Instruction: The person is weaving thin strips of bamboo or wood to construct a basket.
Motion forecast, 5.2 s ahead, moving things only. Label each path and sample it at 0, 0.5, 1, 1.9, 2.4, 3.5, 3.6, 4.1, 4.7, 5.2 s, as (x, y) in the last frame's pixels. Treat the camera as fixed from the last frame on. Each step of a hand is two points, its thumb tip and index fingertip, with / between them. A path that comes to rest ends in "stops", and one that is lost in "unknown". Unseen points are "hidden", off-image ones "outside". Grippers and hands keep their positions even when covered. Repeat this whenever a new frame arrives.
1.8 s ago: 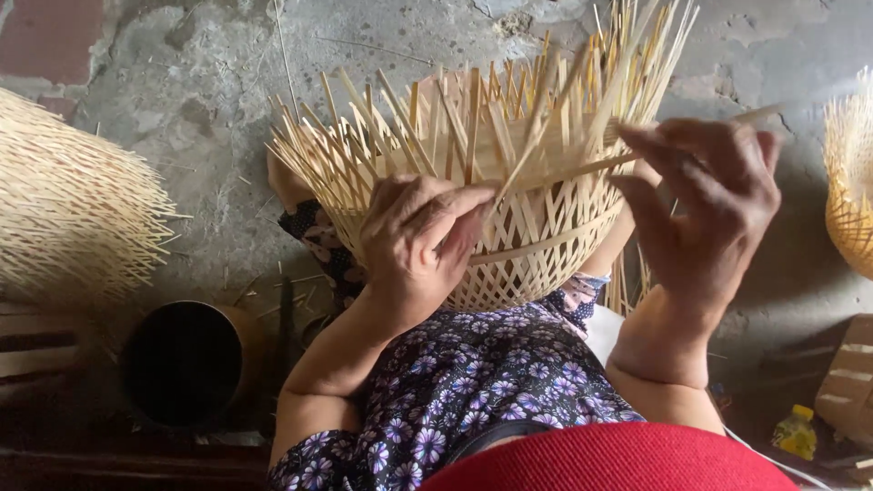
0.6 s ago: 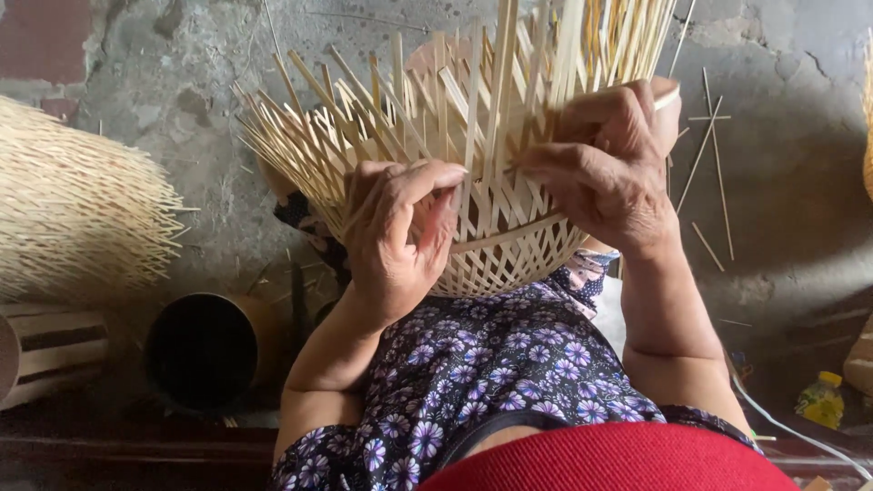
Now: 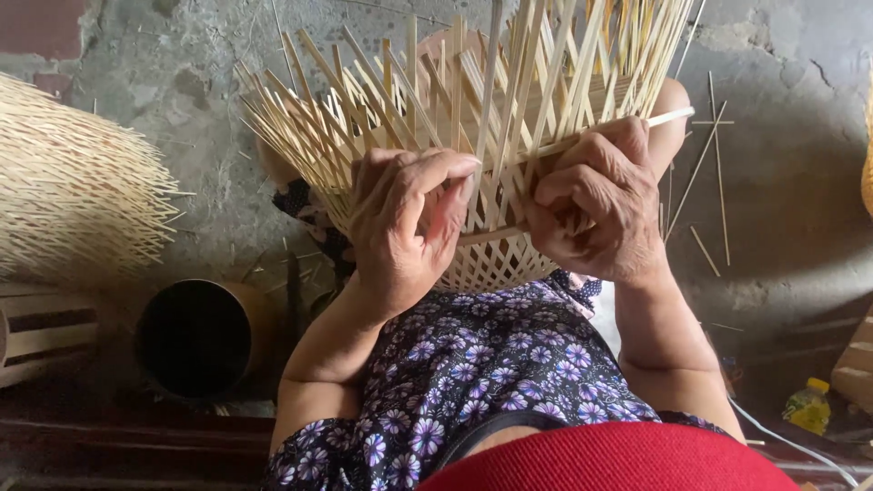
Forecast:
unfinished open-weave bamboo basket: (471, 164) (484, 165) (493, 162) (492, 162) (470, 156) (495, 157) (500, 152) stops
long thin bamboo weaving strip: (593, 139) (599, 141) (651, 126) (730, 171) (704, 96) (610, 128) (621, 117) (690, 96) (678, 92) (640, 103)
left hand: (472, 179)/(461, 158) (482, 197)/(462, 174) (481, 193)/(468, 167) (533, 177)/(527, 156) (547, 164)/(524, 168) (534, 162)/(547, 144) (534, 163)/(544, 144) (534, 167)/(556, 139) stops
right hand: (535, 199)/(550, 199) (571, 148)/(608, 144) (688, 149)/(688, 153) (539, 137)/(590, 113) (634, 213)/(658, 201) (597, 135)/(627, 130) (618, 132)/(655, 108) (578, 243)/(615, 144) (576, 188)/(596, 176) (635, 114)/(663, 97)

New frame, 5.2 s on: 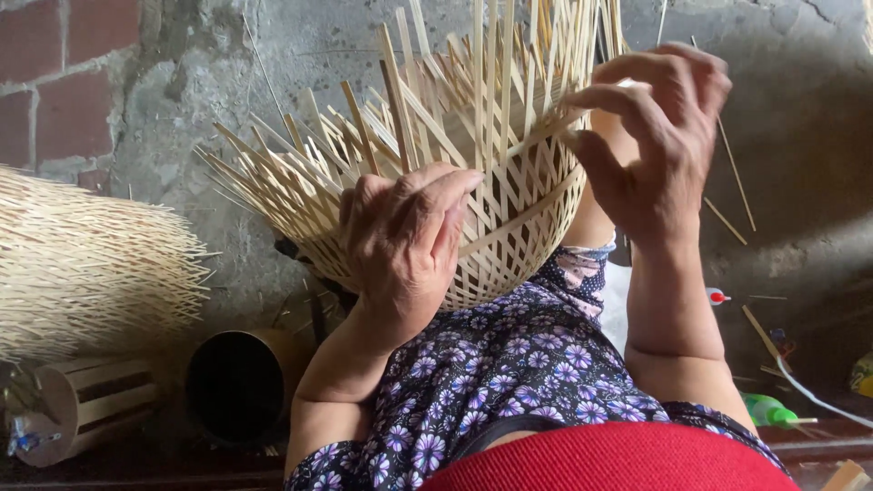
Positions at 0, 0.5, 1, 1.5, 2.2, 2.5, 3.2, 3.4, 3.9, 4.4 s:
unfinished open-weave bamboo basket: (436, 184) (431, 185) (430, 189) (427, 193) (424, 198) (421, 197) (419, 194) (414, 197) stops
long thin bamboo weaving strip: (566, 116) (561, 130) (560, 133) (545, 150) hidden hidden hidden hidden hidden (617, 115)
left hand: (469, 196)/(471, 171) (478, 204)/(471, 177) (475, 198)/(472, 176) (470, 200)/(463, 182) (483, 191)/(465, 186) (482, 188)/(465, 184) (473, 213)/(437, 187) (466, 215)/(436, 199) (469, 226)/(428, 196) (457, 204)/(404, 164)
right hand: (563, 126)/(586, 106) (542, 138)/(576, 125) (519, 145)/(520, 124) (499, 148)/(507, 109) (505, 176)/(510, 160) (493, 184)/(486, 153) (476, 177)/(488, 143) (467, 191)/(468, 158) (457, 183)/(464, 147) (448, 186)/(446, 152)

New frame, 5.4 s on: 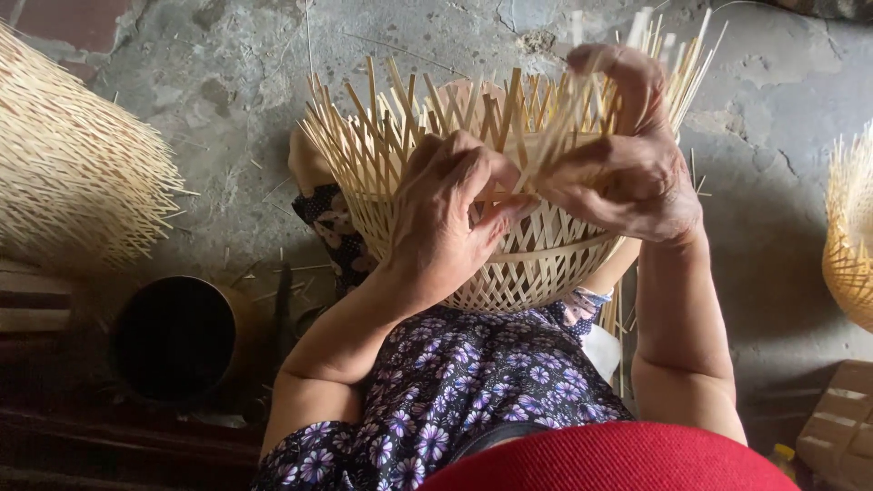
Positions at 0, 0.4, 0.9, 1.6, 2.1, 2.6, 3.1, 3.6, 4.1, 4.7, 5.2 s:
unfinished open-weave bamboo basket: (494, 184) (491, 181) (490, 184) (476, 184) (484, 181) (504, 189) (502, 189) (511, 182) (507, 186) (497, 185) (494, 189)
long thin bamboo weaving strip: hidden hidden (706, 180) (681, 177) (606, 180) (640, 185) (653, 186) (651, 178) (696, 205) (692, 250) (702, 237)
left hand: (530, 205)/(496, 179) (525, 201)/(497, 169) (498, 201)/(479, 179) (415, 198)/(390, 182) (355, 189)/(339, 178) (332, 179)/(334, 161) (330, 192)/(344, 162) (440, 190)/(438, 179) (508, 199)/(502, 189) (507, 202)/(501, 194) (520, 215)/(496, 203)
right hand: (540, 197)/(554, 176) (517, 199)/(536, 170) (510, 178)/(533, 164) (499, 186)/(565, 75) (619, 251)/(638, 221) (696, 177)/(680, 151) (670, 213)/(671, 164) (659, 174)/(714, 139) (565, 181)/(593, 173) (518, 177)/(557, 116) (557, 200)/(571, 176)

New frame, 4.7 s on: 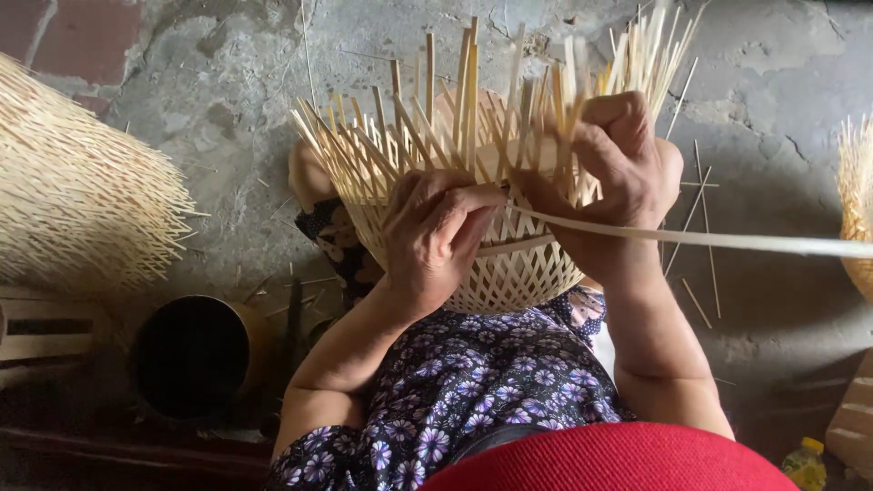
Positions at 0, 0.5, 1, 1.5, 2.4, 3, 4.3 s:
long thin bamboo weaving strip: (682, 237) (690, 224) (696, 222) (620, 132) (593, 157) (590, 168) (595, 170)
left hand: (497, 201)/(489, 193) (510, 213)/(485, 202) (507, 193)/(483, 198) (493, 198)/(481, 180) (450, 186)/(434, 180) (455, 213)/(439, 210) (469, 319)/(410, 273)
right hand: (504, 175)/(537, 113) (544, 196)/(556, 171) (560, 214)/(580, 161) (750, 101)/(821, 35) (594, 149)/(616, 158) (606, 166)/(631, 168) (615, 165)/(635, 171)

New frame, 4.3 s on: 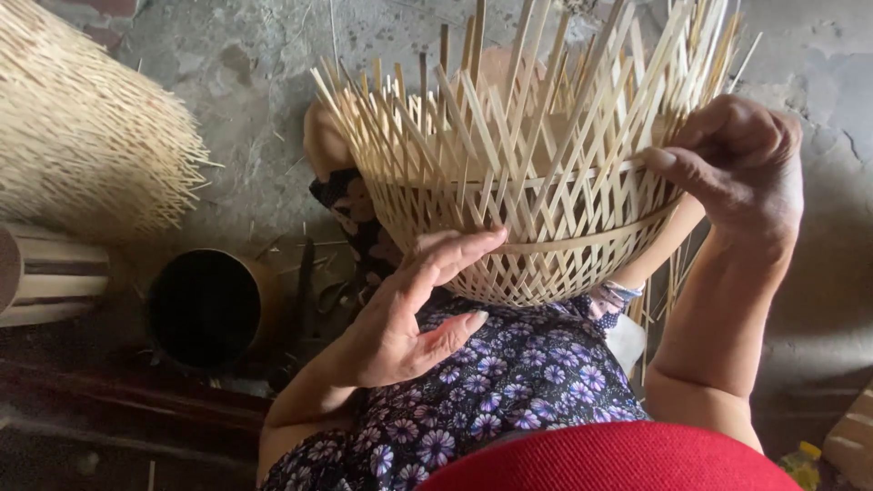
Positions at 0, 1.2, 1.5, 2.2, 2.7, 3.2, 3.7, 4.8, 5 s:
unfinished open-weave bamboo basket: (518, 175) (526, 182) (528, 179) (526, 184) (532, 178) (536, 178) (534, 177) (528, 174) (522, 172)
long thin bamboo weaving strip: (634, 164) (622, 174) (625, 168) (628, 175) (636, 174) (803, 130) (777, 131) (772, 115) (772, 119)
left hand: (483, 321)/(424, 277) (557, 210)/(546, 188) (545, 195)/(548, 179) (546, 217)/(557, 192) (569, 194)/(552, 116) (561, 188)/(558, 179) (559, 185)/(551, 176) (578, 183)/(566, 163) (569, 183)/(557, 162)
right hand: (658, 160)/(679, 167) (646, 168)/(672, 175) (643, 166)/(672, 171) (643, 164)/(674, 180) (641, 175)/(669, 172) (607, 162)/(623, 135) (592, 144)/(605, 109) (554, 148)/(589, 102) (582, 177)/(596, 157)

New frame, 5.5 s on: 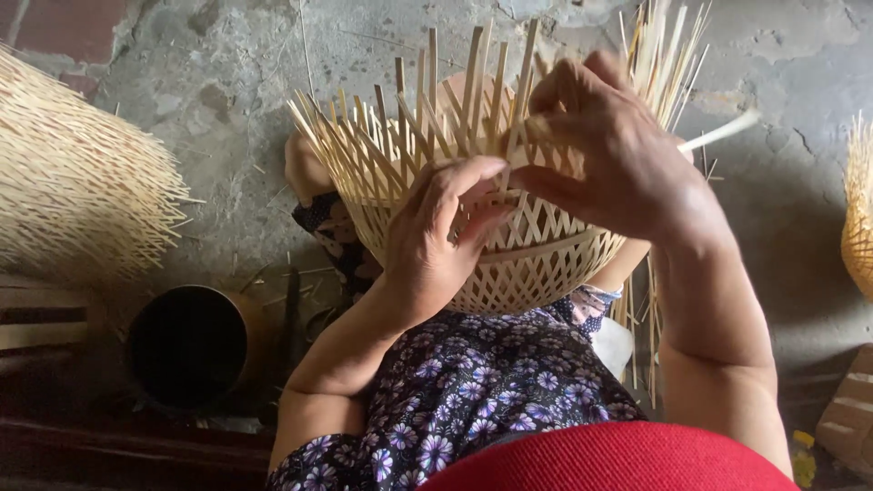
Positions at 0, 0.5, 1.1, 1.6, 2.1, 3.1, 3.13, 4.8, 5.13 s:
unfinished open-weave bamboo basket: (491, 184) (482, 183) (487, 186) (480, 176) (506, 177) (452, 183) (451, 183) (464, 197) (460, 197)
long thin bamboo weaving strip: (703, 139) (703, 124) (676, 156) (616, 154) (637, 145) (590, 149) (589, 149) (587, 165) (591, 163)
left hand: (511, 211)/(491, 161) (500, 220)/(469, 196) (499, 226)/(483, 195) (488, 222)/(454, 188) (475, 221)/(454, 193) (352, 205)/(331, 187) (347, 203)/(329, 190) unknown
right hand: (515, 176)/(538, 144) (515, 158)/(530, 137) (491, 181)/(488, 135) (600, 325)/(600, 313) (726, 406)/(686, 390) (666, 164)/(658, 142) (664, 162)/(652, 140) (646, 158)/(617, 138) (644, 158)/(618, 137)

